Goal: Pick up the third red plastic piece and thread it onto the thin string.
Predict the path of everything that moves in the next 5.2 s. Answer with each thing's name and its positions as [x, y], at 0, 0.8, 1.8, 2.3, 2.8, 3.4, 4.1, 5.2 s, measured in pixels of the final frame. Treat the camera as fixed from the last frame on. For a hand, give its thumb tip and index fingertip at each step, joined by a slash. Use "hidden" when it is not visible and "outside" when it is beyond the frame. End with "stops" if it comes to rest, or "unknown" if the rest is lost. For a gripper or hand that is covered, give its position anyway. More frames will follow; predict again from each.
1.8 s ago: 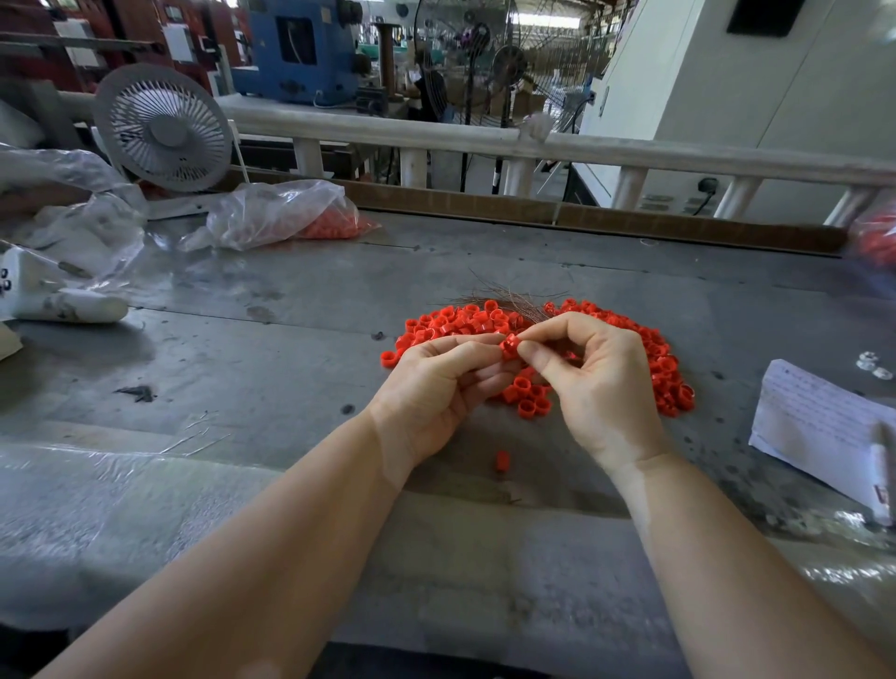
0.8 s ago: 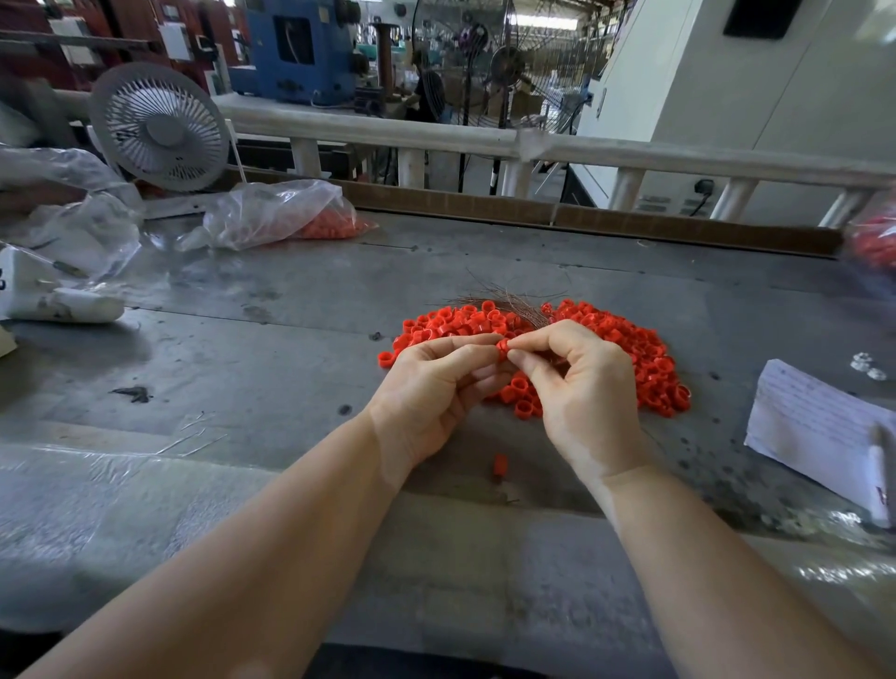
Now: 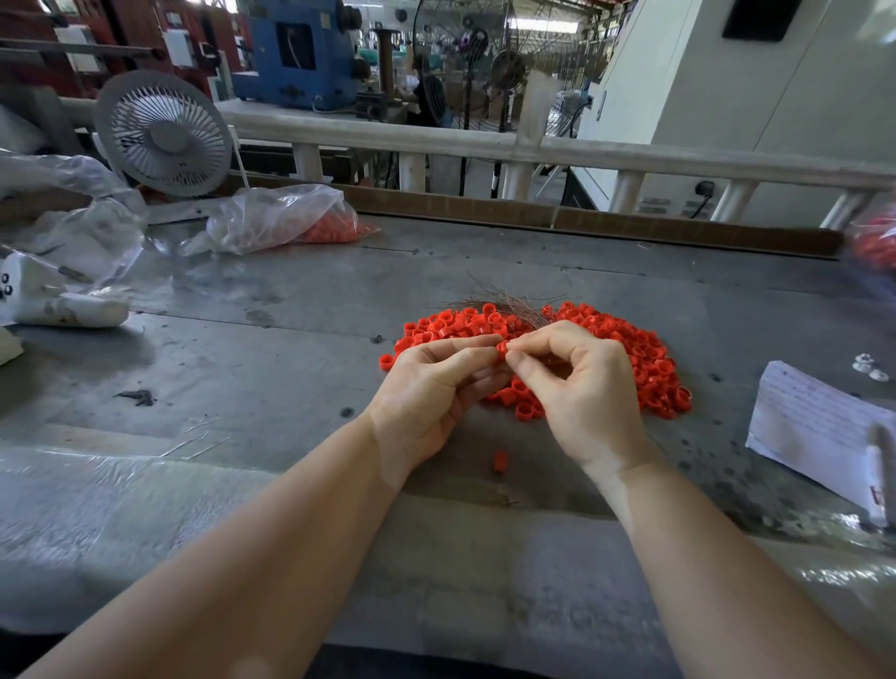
red plastic ring cap: [501, 350] [515, 367] [509, 357] [508, 352] [505, 352] [512, 355] stops
small red plastic plug: [505, 347] hidden hidden [519, 350] [533, 346] [519, 352] stops
left hand: [494, 352]/[503, 343] [506, 366]/[527, 358] [503, 357]/[519, 343] [497, 353]/[510, 342] [498, 354]/[509, 342] [507, 358]/[518, 343] stops
right hand: [510, 351]/[502, 351] [511, 375]/[499, 359] [510, 354]/[512, 343] [511, 349]/[523, 346] [530, 343]/[529, 331] [513, 345]/[520, 346] stops

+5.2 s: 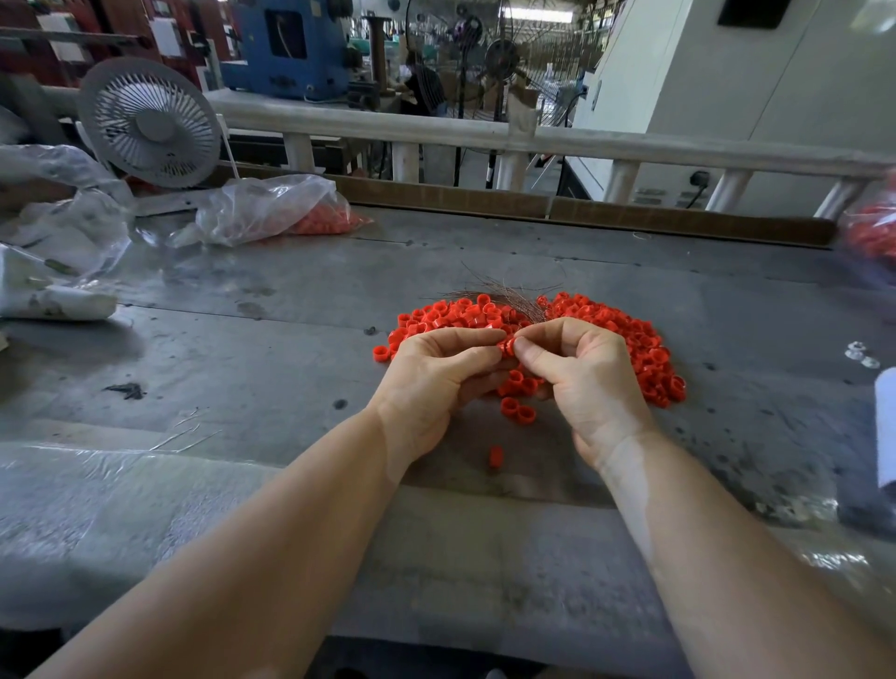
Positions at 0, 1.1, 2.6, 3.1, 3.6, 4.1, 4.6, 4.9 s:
small red plastic plug: [512, 344] [513, 342] [510, 344] [523, 331] [539, 330] [538, 332] [541, 331] [545, 326]
right hand: [508, 339]/[513, 343] [515, 336]/[516, 334] [510, 338]/[509, 347] [525, 324]/[523, 327] [529, 334]/[532, 313] [527, 335]/[531, 315] [528, 336]/[531, 317] [532, 331]/[535, 311]

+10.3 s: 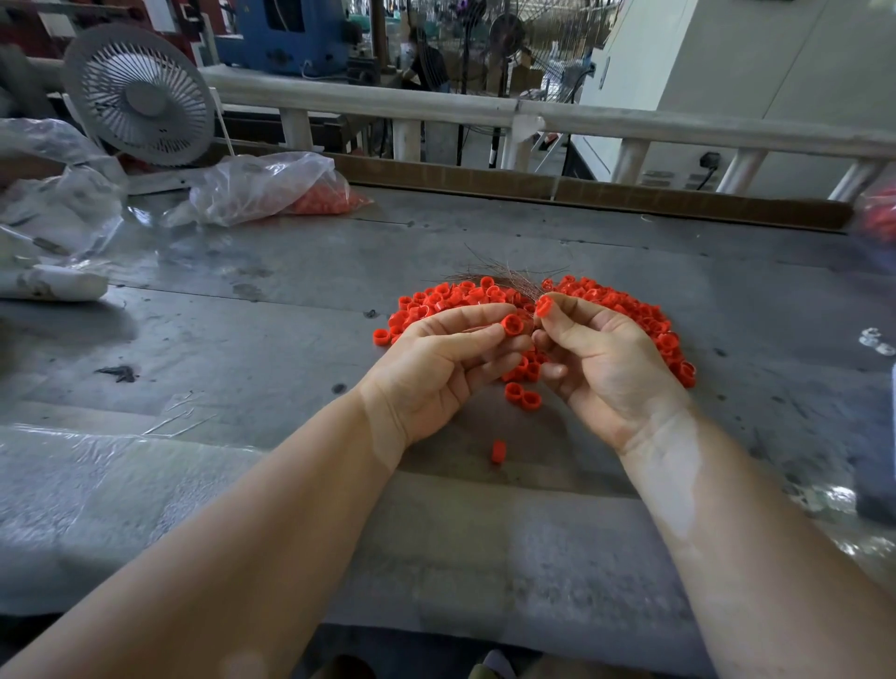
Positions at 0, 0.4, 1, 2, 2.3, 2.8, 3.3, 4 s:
small red plastic plug: [543, 307] [531, 312] [529, 316] [525, 332] stops
right hand: [534, 308]/[539, 303] [525, 309]/[530, 307] [525, 314]/[530, 312] [524, 323]/[525, 328] stops

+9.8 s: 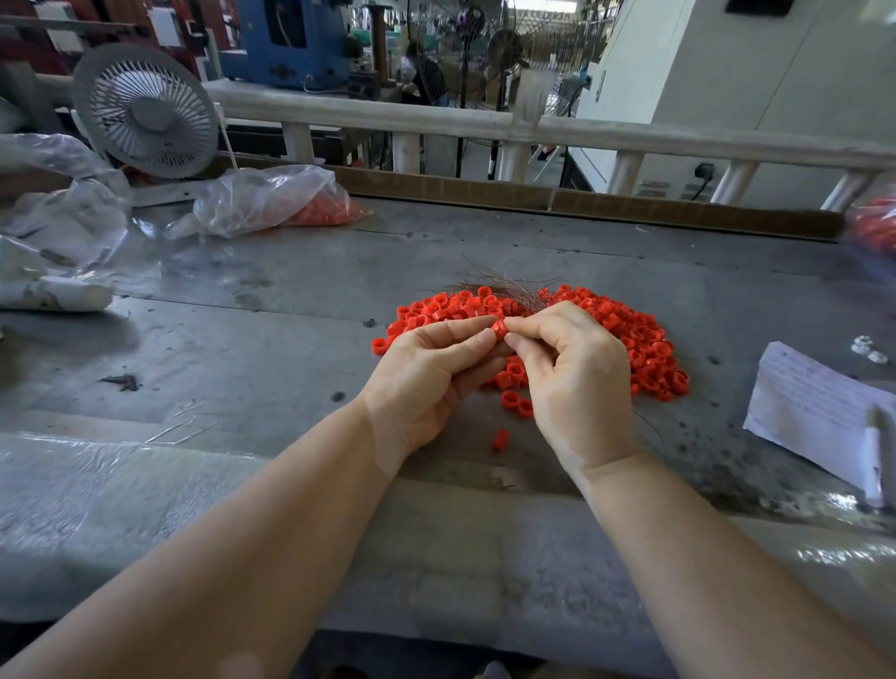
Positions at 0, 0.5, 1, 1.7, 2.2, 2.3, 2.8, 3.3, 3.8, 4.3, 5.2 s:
right hand: [513, 327]/[506, 318] [514, 325]/[510, 322] [509, 333]/[500, 321] [510, 334]/[502, 330] [515, 328]/[502, 315] [516, 328]/[505, 317] [515, 328]/[503, 321] [518, 325]/[514, 320] [516, 331]/[503, 326] [512, 341]/[503, 336] [516, 342]/[504, 338]

